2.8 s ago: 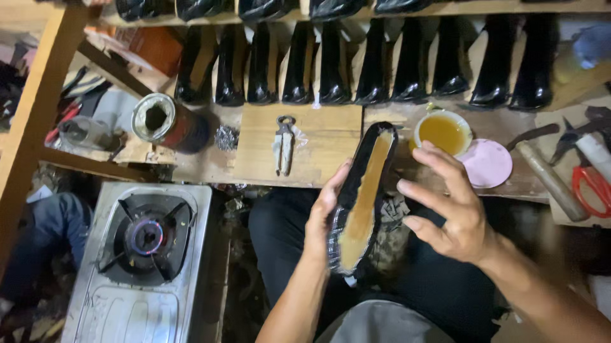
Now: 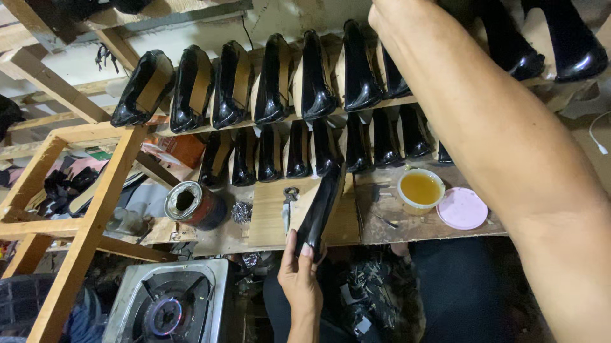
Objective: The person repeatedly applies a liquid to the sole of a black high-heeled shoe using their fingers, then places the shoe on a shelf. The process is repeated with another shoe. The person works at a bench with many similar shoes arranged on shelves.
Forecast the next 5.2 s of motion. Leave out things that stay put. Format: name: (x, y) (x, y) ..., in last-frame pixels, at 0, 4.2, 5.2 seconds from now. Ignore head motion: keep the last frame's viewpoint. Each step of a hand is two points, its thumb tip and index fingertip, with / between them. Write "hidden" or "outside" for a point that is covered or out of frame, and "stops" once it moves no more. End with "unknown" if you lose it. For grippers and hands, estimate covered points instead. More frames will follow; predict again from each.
black high-heeled shoe with tan sole: (320, 210) (324, 219) (319, 246)

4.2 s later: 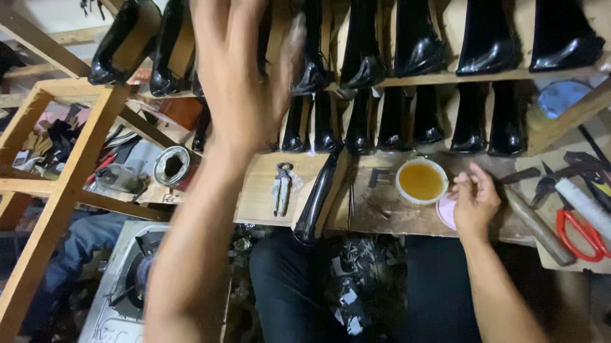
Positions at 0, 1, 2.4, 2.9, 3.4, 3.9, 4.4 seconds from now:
black high-heeled shoe with tan sole: (320, 195) (312, 222) (392, 253) (388, 261) (379, 248) (366, 263) (377, 276)
right hand: (459, 168)/(469, 153) (413, 208)/(425, 181) (388, 265)/(377, 252) (410, 238)/(403, 220) (411, 230)/(407, 216) (426, 209)/(437, 195) (380, 263)/(371, 237)

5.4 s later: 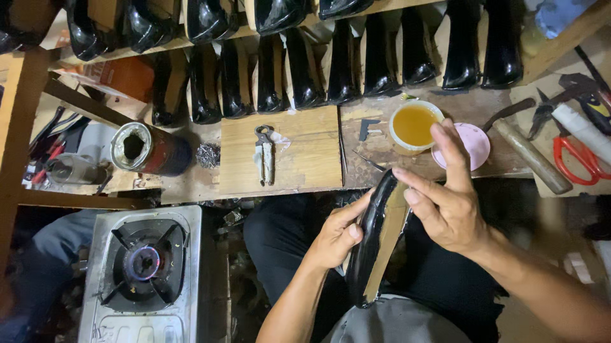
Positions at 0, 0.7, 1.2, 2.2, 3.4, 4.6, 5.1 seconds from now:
black high-heeled shoe with tan sole: (378, 238) (364, 225) (348, 200) (344, 188) (382, 177) (375, 180) (374, 179)
left hand: (358, 230)/(375, 189) (332, 191)/(364, 183) (316, 191)/(340, 170) (311, 185)/(349, 173) (352, 179)/(366, 152) (343, 172)/(366, 154) (348, 186)/(356, 158)
right hand: (407, 196)/(395, 176) (396, 201)/(388, 186) (417, 151)/(421, 152) (400, 165)/(403, 140) (379, 262)/(359, 243) (385, 270)/(370, 250) (381, 271)/(367, 253)

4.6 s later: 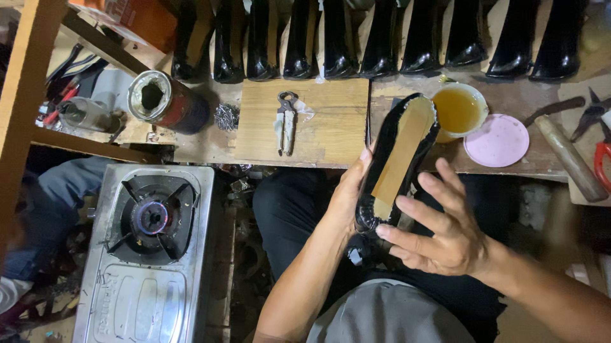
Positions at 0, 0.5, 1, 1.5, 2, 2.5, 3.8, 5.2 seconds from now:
black high-heeled shoe with tan sole: (396, 164) (396, 163) (400, 186) (361, 186) (363, 197) (388, 214) (334, 177) (393, 163)
left hand: (365, 152)/(390, 136) (369, 166)/(379, 139) (374, 196)/(384, 159) (338, 194)/(350, 154) (327, 187)/(358, 158) (365, 215)/(389, 166) (303, 163)/(332, 148) (366, 163)/(375, 133)
right hand: (397, 255)/(384, 233) (393, 256)/(382, 236) (406, 213)/(394, 199) (437, 139)/(443, 118) (443, 143)/(447, 150) (392, 194)/(383, 173) (448, 176)/(433, 130) (388, 244)/(375, 226)

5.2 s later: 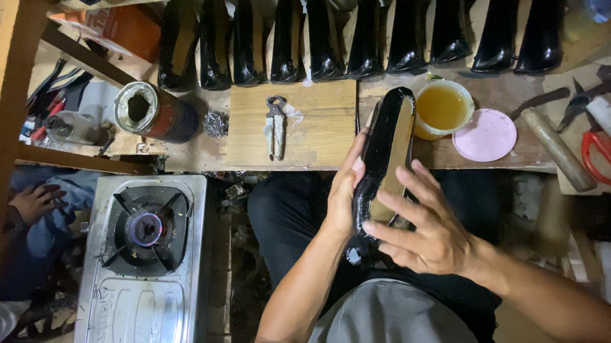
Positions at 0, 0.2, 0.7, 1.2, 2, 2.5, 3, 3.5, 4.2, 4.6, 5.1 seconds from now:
black high-heeled shoe with tan sole: (385, 162) (386, 165) (381, 165) (380, 171) (376, 166) (352, 173) (358, 186) (377, 186) (377, 173) (382, 186) (387, 206)
left hand: (358, 163)/(366, 133) (360, 162)/(368, 134) (356, 159)/(365, 138) (351, 159)/(374, 143) (352, 167)/(354, 134) (324, 174)/(331, 144) (333, 181)/(343, 151) (351, 188)/(360, 153) (354, 178)/(353, 143) (358, 193)/(363, 155) (356, 210)/(374, 172)
right hand: (383, 244)/(369, 226) (384, 221)/(371, 200) (377, 241)/(362, 222) (372, 241)/(357, 221) (378, 241)/(365, 221) (417, 143)/(425, 121) (428, 155)/(430, 152) (396, 197)/(383, 175) (373, 243)/(361, 229) (388, 224)/(377, 210) (414, 190)/(403, 172)

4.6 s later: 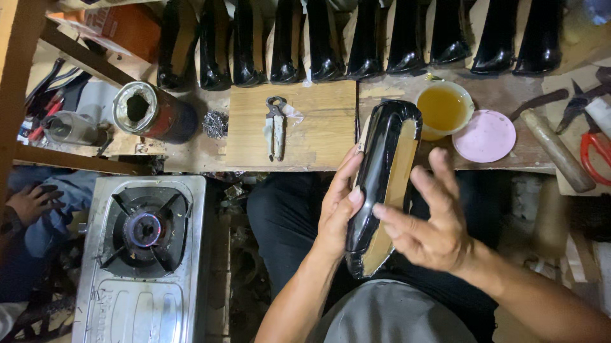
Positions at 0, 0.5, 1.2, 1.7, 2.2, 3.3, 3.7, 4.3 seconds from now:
black high-heeled shoe with tan sole: (382, 187) (388, 207) (366, 205) (360, 206) (370, 207) (367, 207) (361, 206) (353, 194)
left hand: (358, 194)/(363, 155) (357, 211)/(374, 173) (339, 206)/(355, 171) (332, 211)/(346, 176) (348, 216)/(357, 177) (343, 215)/(352, 177) (328, 202)/(346, 169) (283, 186)/(342, 170)
right hand: (388, 225)/(377, 211) (414, 191)/(404, 173) (431, 142)/(433, 124) (436, 137)/(443, 133) (395, 176)/(395, 142) (409, 169)/(405, 144) (395, 180)/(390, 157) (425, 208)/(415, 144)

